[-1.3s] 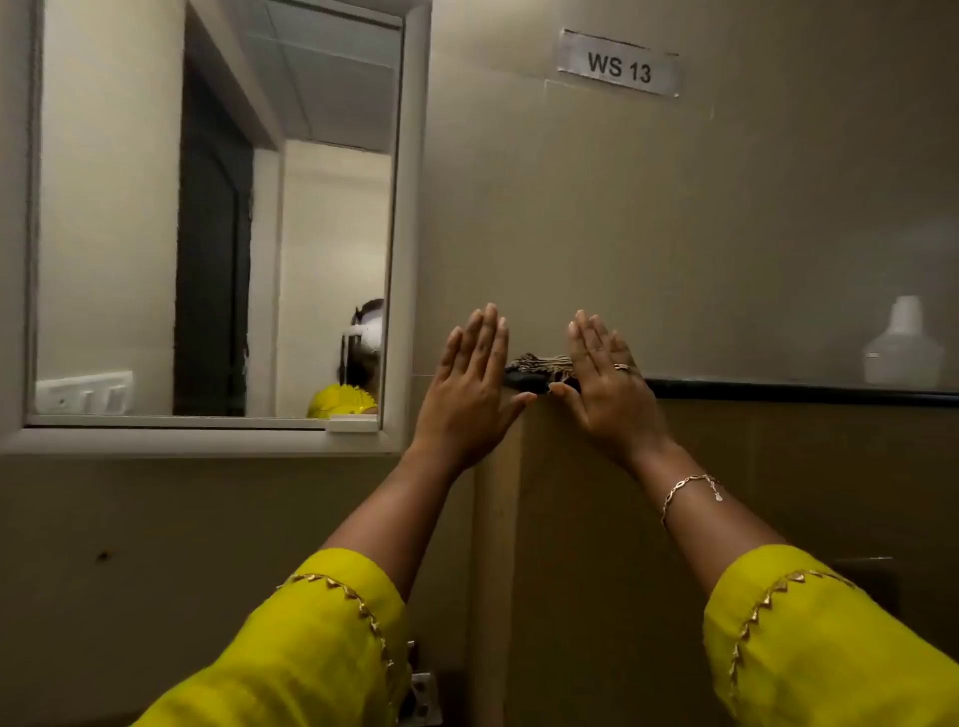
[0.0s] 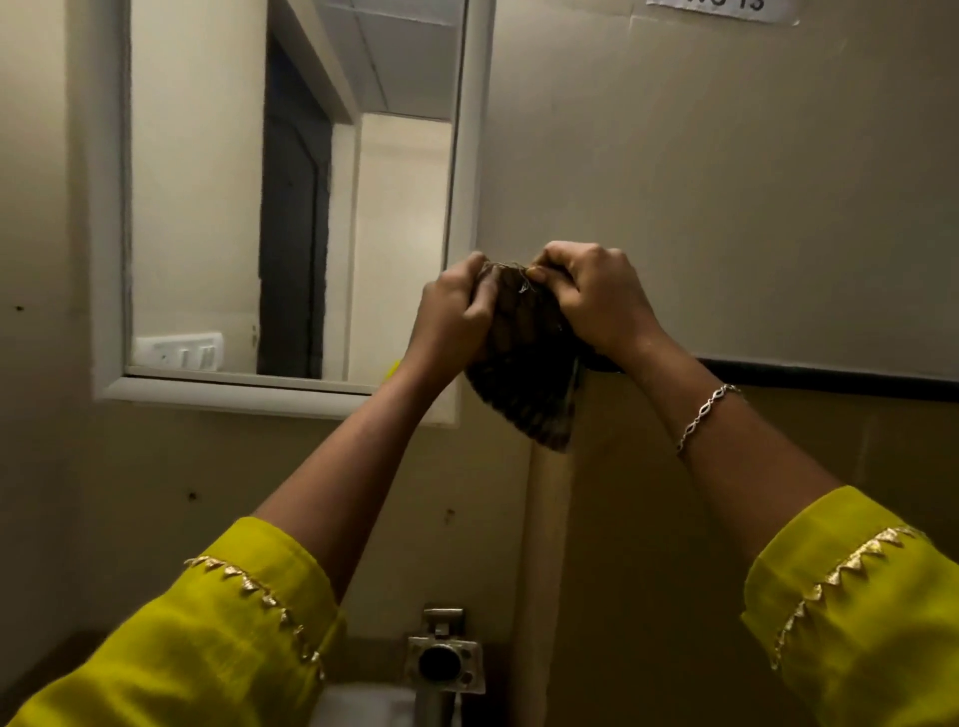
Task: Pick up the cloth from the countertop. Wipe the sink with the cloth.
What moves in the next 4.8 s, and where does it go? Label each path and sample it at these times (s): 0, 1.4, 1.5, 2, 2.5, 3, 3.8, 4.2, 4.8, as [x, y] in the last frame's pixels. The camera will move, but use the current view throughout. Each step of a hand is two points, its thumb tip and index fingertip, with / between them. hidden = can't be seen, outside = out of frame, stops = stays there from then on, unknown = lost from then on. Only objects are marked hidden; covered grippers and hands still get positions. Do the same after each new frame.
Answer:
black and tan checked cloth: [526, 352] [158, 692] [145, 702] outside outside outside outside outside [127, 719]
left hand: [494, 270]/[492, 292] [108, 692]/[142, 674] outside/[154, 726] outside outside outside outside outside outside
right hand: [529, 262]/[530, 276] [217, 640]/[144, 653] [197, 648]/[128, 675] outside outside/[208, 716] outside outside outside outside/[78, 702]

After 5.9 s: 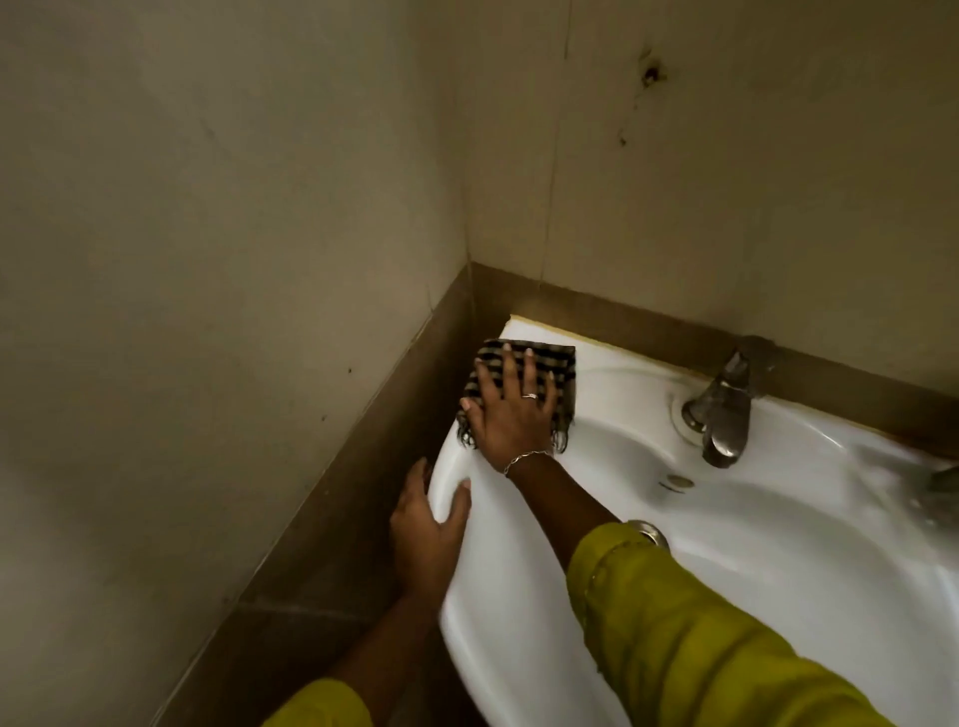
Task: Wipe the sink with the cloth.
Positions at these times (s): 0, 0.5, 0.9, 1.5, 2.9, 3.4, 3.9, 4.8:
black and tan checked cloth: [520, 388] [468, 457] [458, 501] [490, 615] outside outside [945, 603] [853, 454]
left hand: [474, 477]/[427, 456] [398, 524]/[410, 492] [401, 524]/[404, 499] [472, 637]/[452, 543] [664, 716]/[572, 660] [659, 711]/[576, 667] [651, 706]/[577, 670] [658, 697]/[592, 686]
right hand: [468, 404]/[482, 389] [419, 443]/[457, 387] [408, 498]/[448, 432] [435, 612]/[451, 539] outside outside/[907, 719] [909, 646]/[939, 571] [791, 450]/[849, 420]

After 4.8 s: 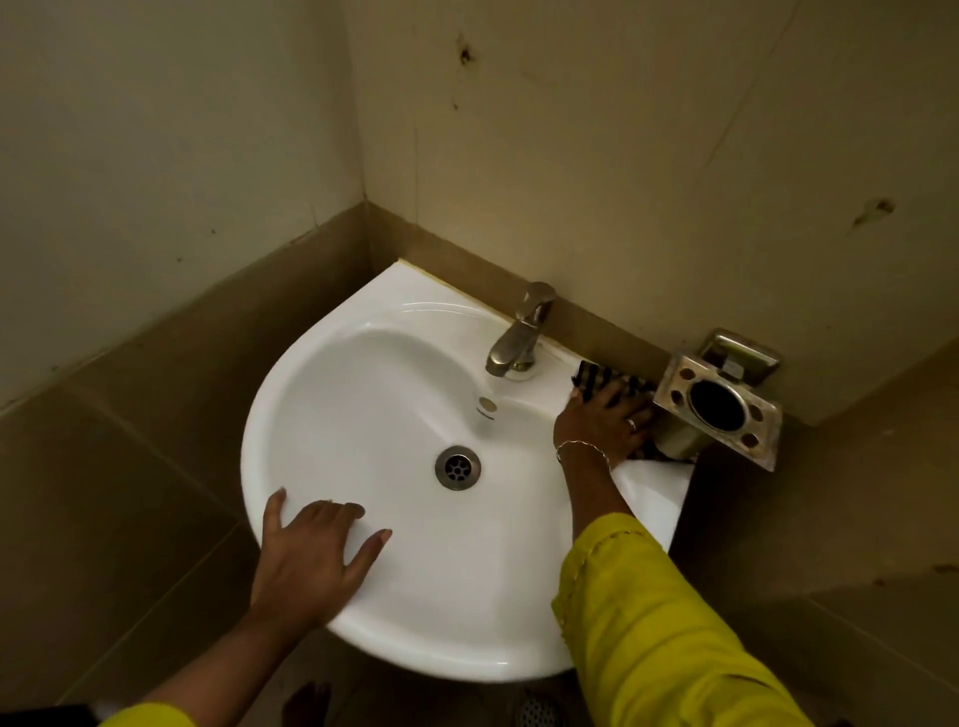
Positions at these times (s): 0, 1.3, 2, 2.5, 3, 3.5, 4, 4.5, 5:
black and tan checked cloth: [620, 405] [468, 338] [310, 389] [295, 420] [299, 491] [393, 584] [543, 574] [561, 441] [504, 411]
left hand: [385, 520]/[357, 531] [358, 504]/[327, 446] [343, 498]/[309, 448] [334, 495]/[301, 446] [355, 511]/[319, 453] [360, 467]/[333, 460] [351, 473]/[314, 466] [348, 477]/[325, 487] [343, 481]/[324, 489]
right hand: [576, 394]/[626, 380] [437, 354]/[457, 315] [317, 392]/[307, 365] [263, 424]/[265, 383] [286, 507]/[296, 460] [367, 607]/[357, 558] [527, 626]/[503, 579] [596, 500]/[573, 477] [520, 446]/[503, 432]

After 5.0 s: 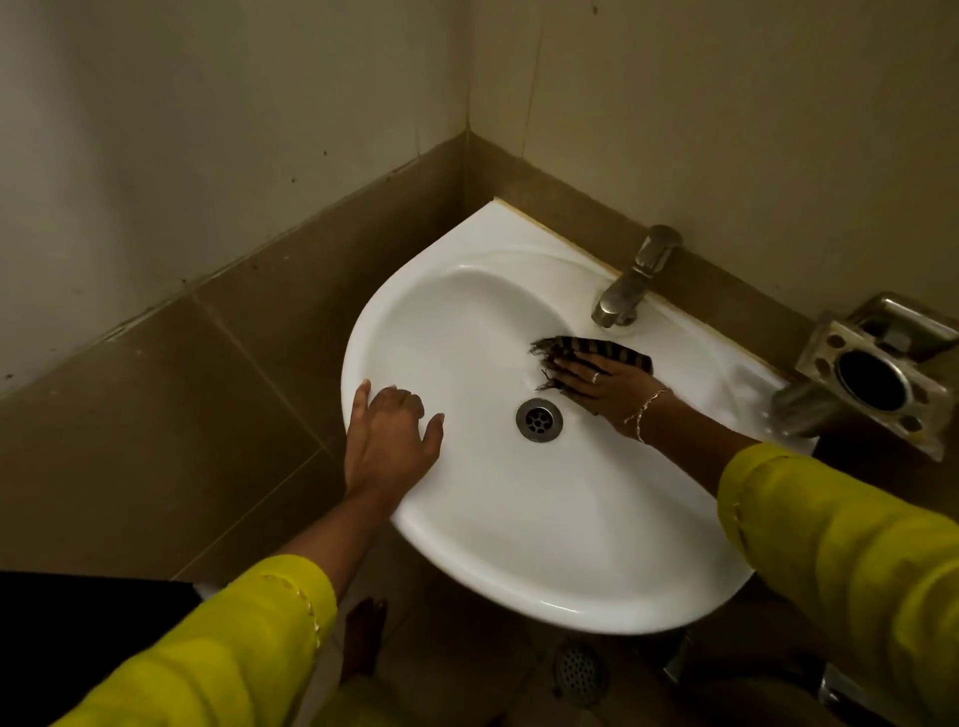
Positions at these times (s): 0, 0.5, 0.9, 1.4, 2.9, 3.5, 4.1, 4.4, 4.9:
black and tan checked cloth: [593, 367] [636, 397] [577, 353] [490, 311] [600, 540] [636, 421] [527, 361] [475, 349] [426, 391]
left hand: [435, 418]/[414, 424] [441, 415]/[414, 422] [422, 397]/[408, 401] [416, 389]/[391, 370] [399, 386]/[382, 363] stops
right hand: [609, 405]/[589, 389] [665, 446]/[634, 413] [555, 385]/[532, 350] [487, 333]/[470, 305] [560, 560]/[547, 526] [623, 455]/[619, 442] [506, 380]/[502, 355] [440, 352]/[447, 316] [388, 412]/[384, 369]

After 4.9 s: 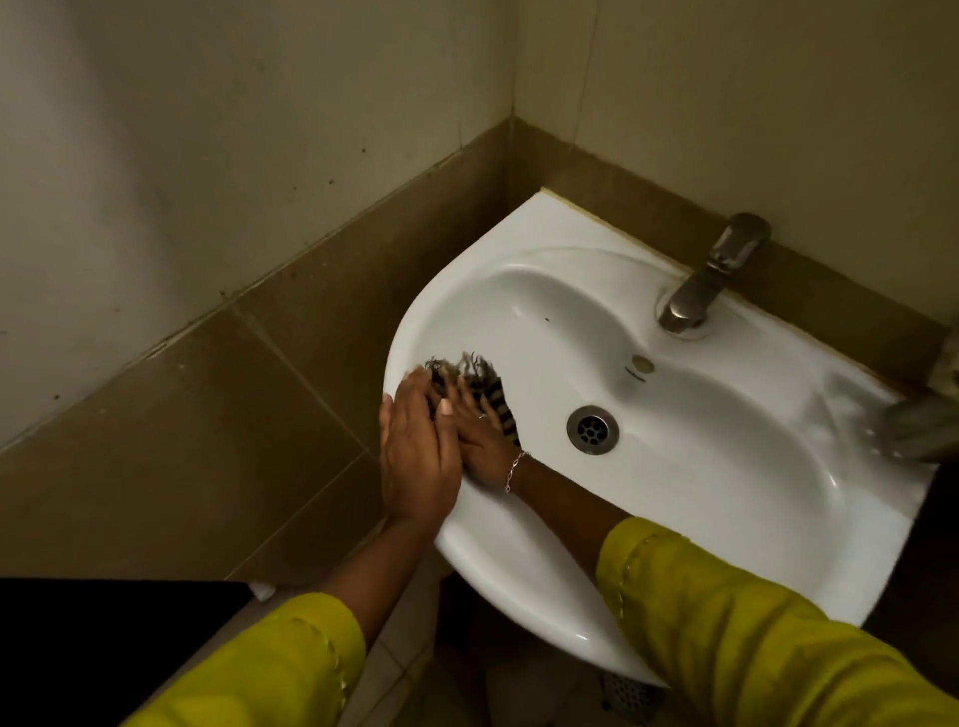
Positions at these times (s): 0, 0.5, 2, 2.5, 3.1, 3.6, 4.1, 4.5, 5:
black and tan checked cloth: [470, 402] [515, 506] [564, 380] [490, 418] [643, 559] [698, 446] [563, 394] [519, 450] [664, 475]
left hand: [442, 398]/[425, 370] [454, 400]/[432, 375] [453, 398]/[432, 377] [447, 398]/[434, 384] [454, 400]/[433, 387] [450, 398]/[435, 389] stops
right hand: [431, 426]/[425, 377] [473, 526]/[459, 475] [529, 381]/[525, 348] [457, 441]/[448, 393] [602, 577]/[570, 524] [673, 507]/[654, 463] [529, 401]/[527, 361] [481, 467]/[473, 419] [633, 507]/[629, 495]

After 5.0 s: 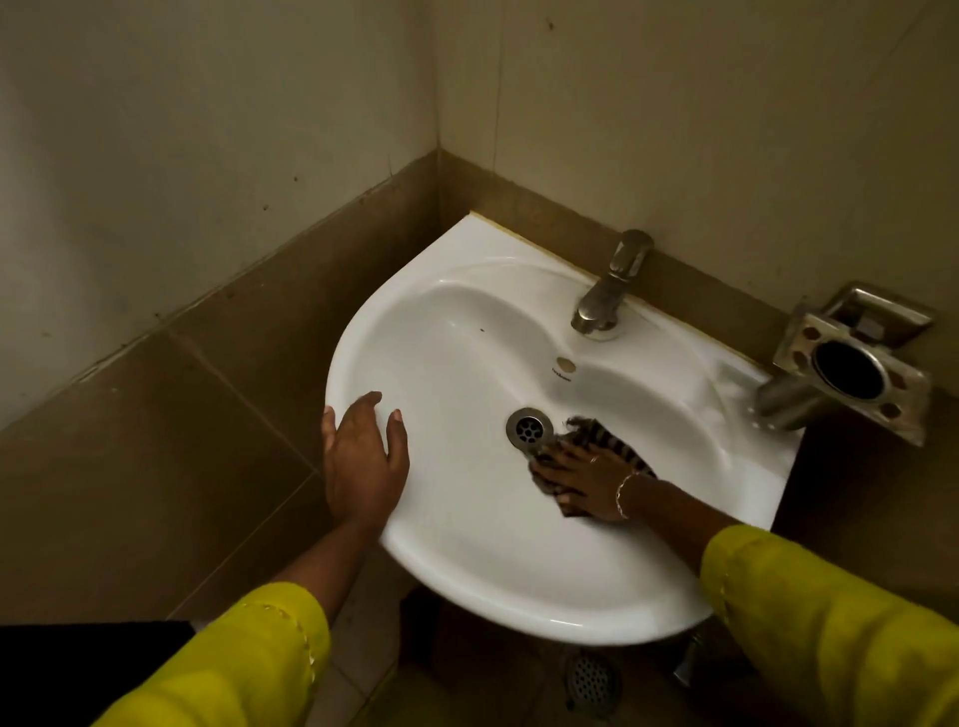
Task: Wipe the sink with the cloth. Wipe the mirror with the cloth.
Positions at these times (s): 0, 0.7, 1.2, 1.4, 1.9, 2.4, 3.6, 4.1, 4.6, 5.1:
black and tan checked cloth: [595, 465] [579, 497] [446, 465] [463, 449] [546, 403] [700, 276] hidden hidden hidden hidden
left hand: [393, 410]/[378, 402] [388, 413]/[377, 403] [381, 405]/[379, 397] [380, 405]/[381, 396] [400, 382]/[399, 386] [761, 109]/[763, 80] unknown
right hand: [568, 497]/[567, 487] [530, 489]/[535, 453] [458, 419]/[438, 411] [505, 385]/[456, 398] [533, 373]/[530, 376] [876, 187]/[705, 148] unknown

